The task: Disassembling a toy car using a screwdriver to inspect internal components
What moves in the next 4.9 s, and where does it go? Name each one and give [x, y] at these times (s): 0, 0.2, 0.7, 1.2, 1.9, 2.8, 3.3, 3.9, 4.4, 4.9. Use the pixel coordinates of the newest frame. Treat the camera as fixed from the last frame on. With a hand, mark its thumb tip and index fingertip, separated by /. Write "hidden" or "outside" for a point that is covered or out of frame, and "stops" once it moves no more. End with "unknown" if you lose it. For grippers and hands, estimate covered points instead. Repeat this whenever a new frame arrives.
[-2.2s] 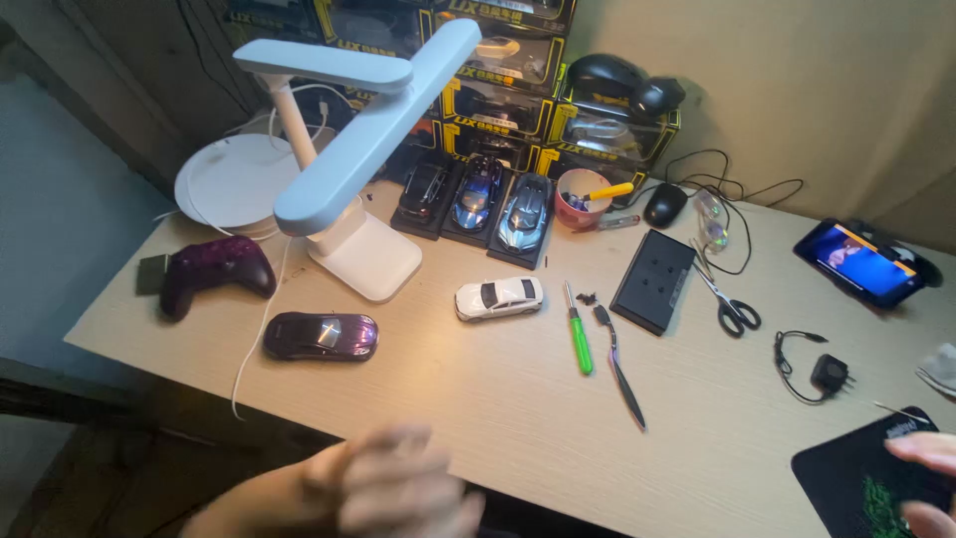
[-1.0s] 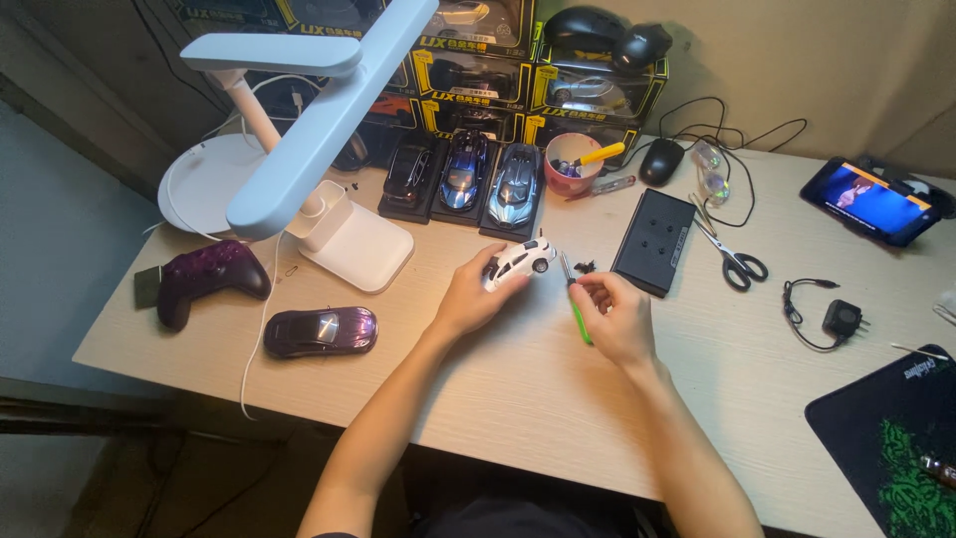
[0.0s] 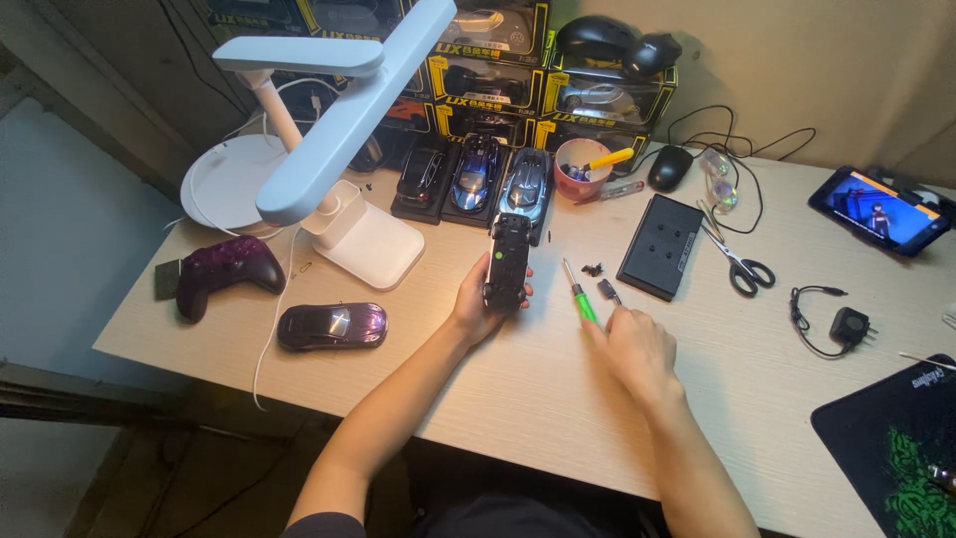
green screwdriver: [583, 302] [581, 306] [585, 290] [563, 309] [565, 314] [574, 316] [574, 317] [567, 314] stops
left hand: [489, 251]/[526, 259] [487, 251]/[525, 259] [481, 247]/[519, 256] [478, 246]/[504, 248] [489, 252]/[492, 232] stops
right hand: [586, 326]/[612, 339] [583, 327]/[604, 336] [603, 295]/[604, 291] [577, 309]/[578, 304] [576, 308]/[581, 319] [564, 318]/[573, 299] [573, 315]/[577, 299] [568, 311]/[579, 333] [569, 317]/[576, 321] [562, 320]/[569, 311]

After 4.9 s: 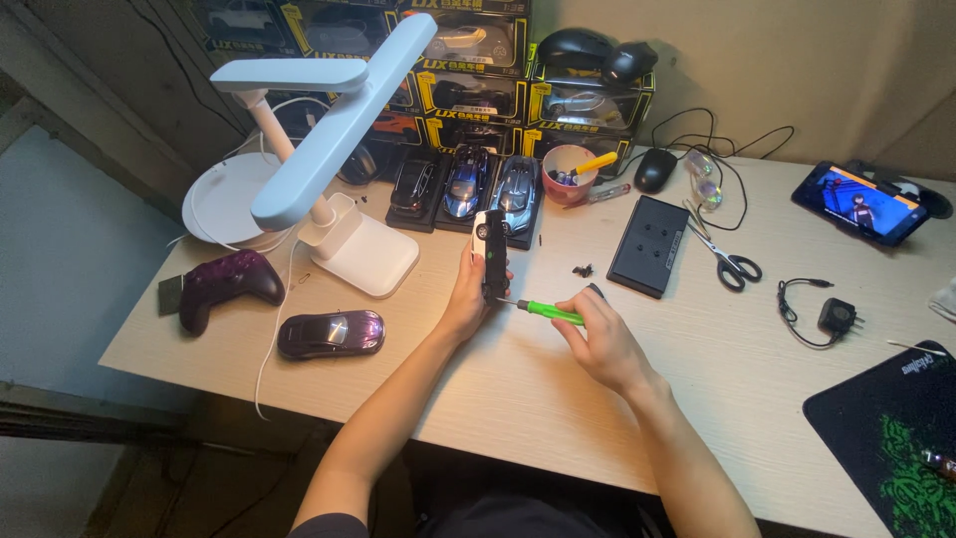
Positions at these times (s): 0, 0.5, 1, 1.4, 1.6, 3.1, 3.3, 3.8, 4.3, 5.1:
white toy car: [491, 257] [497, 259] [479, 256] [501, 274] [508, 273] [509, 275] [499, 266] [501, 270] stops
green screwdriver: [547, 311] [550, 311] [585, 285] [575, 280] [575, 280] [570, 297] [564, 292] [565, 297] [559, 306] [562, 306]
left hand: [478, 252]/[484, 233] [484, 254]/[491, 236] [464, 247]/[479, 233] [487, 259]/[503, 244] [495, 265]/[506, 241] [511, 287]/[513, 249] [499, 279]/[500, 242] [501, 282]/[503, 243] stops
right hand: [555, 320]/[561, 310] [560, 320]/[559, 307] [599, 295]/[599, 287] [596, 289]/[591, 284] [595, 287]/[591, 282] [568, 304]/[572, 289] [599, 281]/[558, 298] [595, 285]/[552, 303] [581, 295]/[545, 322] [569, 301]/[555, 322]

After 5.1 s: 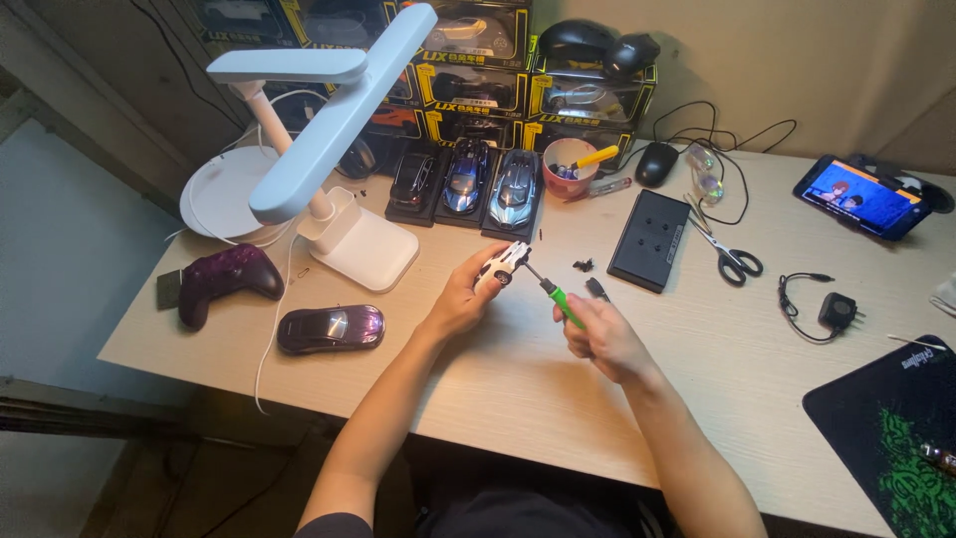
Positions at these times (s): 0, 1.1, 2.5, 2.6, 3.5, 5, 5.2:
white toy car: [503, 267] [487, 253] [497, 269] stops
left hand: [502, 279]/[508, 241] [478, 254]/[488, 228] [484, 252]/[501, 238] [483, 252]/[501, 239] [483, 253]/[495, 235] [493, 258]/[500, 237] [496, 260]/[504, 241]
right hand: [568, 295]/[555, 317] [576, 294]/[557, 293] [550, 312]/[544, 310] [551, 312]/[544, 309] [551, 311]/[545, 310] [551, 313]/[547, 302] [550, 311]/[544, 301]

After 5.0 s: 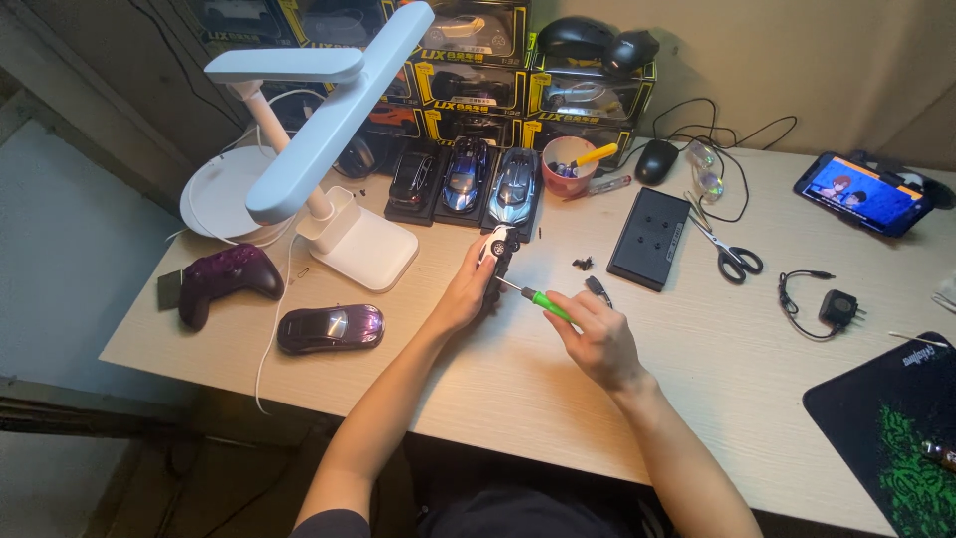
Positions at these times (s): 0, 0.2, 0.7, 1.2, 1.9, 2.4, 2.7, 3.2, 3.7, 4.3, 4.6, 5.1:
right hand: [550, 311]/[546, 300] [549, 310]/[543, 299] [550, 309]/[556, 298] [547, 311]/[559, 288] [557, 314]/[571, 294] [566, 298]/[562, 284] [560, 301]/[567, 283] [566, 302]/[577, 284] [577, 294]/[579, 272] [575, 294]/[575, 273] [572, 295]/[570, 274] [557, 310]/[581, 268]

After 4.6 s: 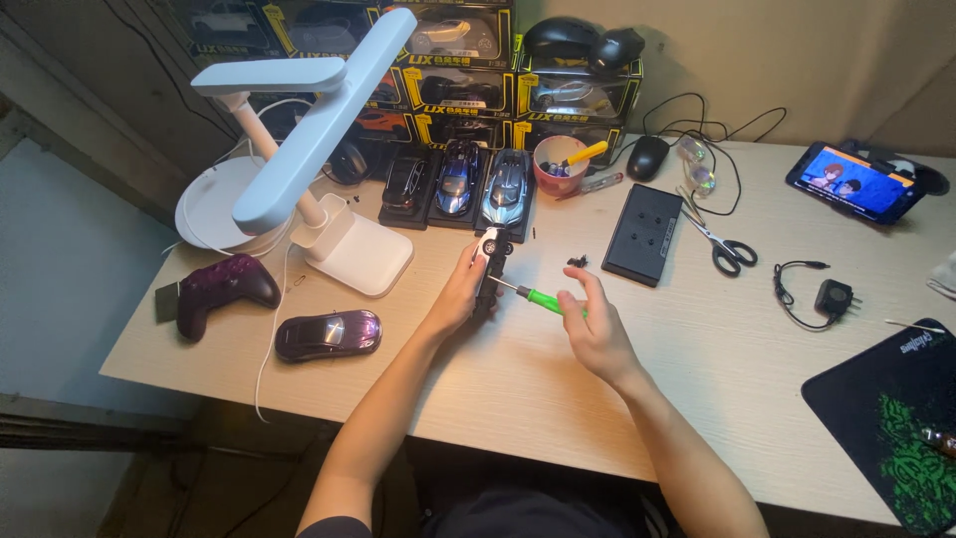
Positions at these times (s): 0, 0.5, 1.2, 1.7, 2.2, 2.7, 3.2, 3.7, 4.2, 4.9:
green screwdriver: [541, 297] [541, 296] [544, 295] [548, 293] [533, 286] [521, 289] [589, 264] [579, 272] [570, 294] [655, 257]
left hand: [481, 258]/[492, 244] [481, 256]/[492, 241] [484, 256]/[494, 241] [481, 256]/[491, 242] [497, 268]/[513, 250] [498, 266]/[508, 248] [460, 248]/[490, 255] [465, 248]/[499, 257] [474, 249]/[487, 247] [476, 249]/[488, 248]
right hand: [567, 296]/[565, 276] [552, 312]/[575, 269] [554, 311]/[579, 269] [564, 303]/[574, 281] [513, 281]/[510, 278] [508, 287]/[507, 282] [579, 263]/[582, 267] [573, 278]/[579, 284] [569, 303]/[573, 308] [613, 257]/[674, 243]

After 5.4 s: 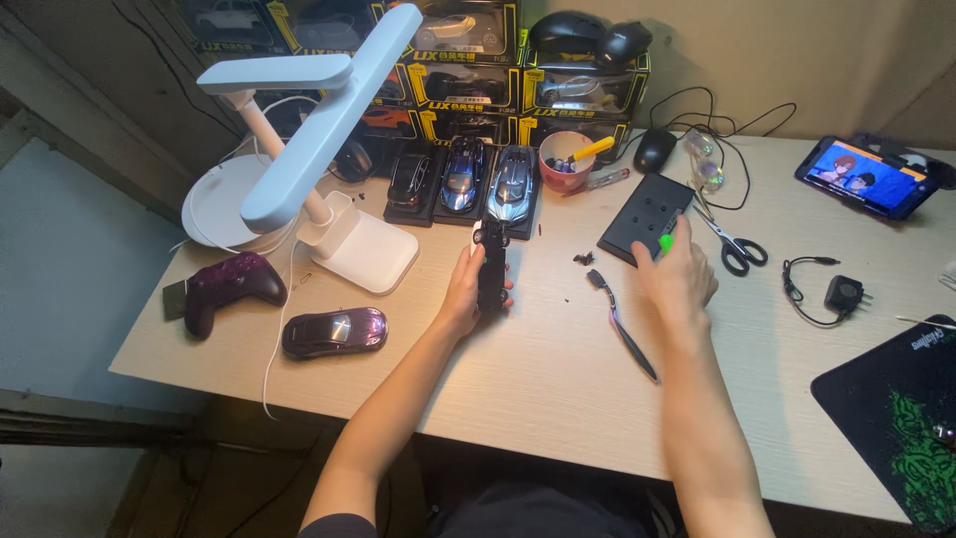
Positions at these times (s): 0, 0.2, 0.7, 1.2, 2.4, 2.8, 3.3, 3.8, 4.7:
green screwdriver: [666, 244] [661, 241] [655, 246] [673, 248] [740, 270] [605, 284] [575, 291] [603, 284] [578, 291]
black rectangular display base: [645, 220] [646, 220] [654, 228] [663, 224] [680, 245] stops
right hand: [639, 248]/[682, 220] [613, 247]/[684, 215] [616, 251]/[657, 247] [635, 254]/[683, 234] [714, 275]/[714, 277] [594, 288]/[598, 293] [577, 295]/[577, 297] [592, 290]/[590, 284] [571, 297]/[568, 290]

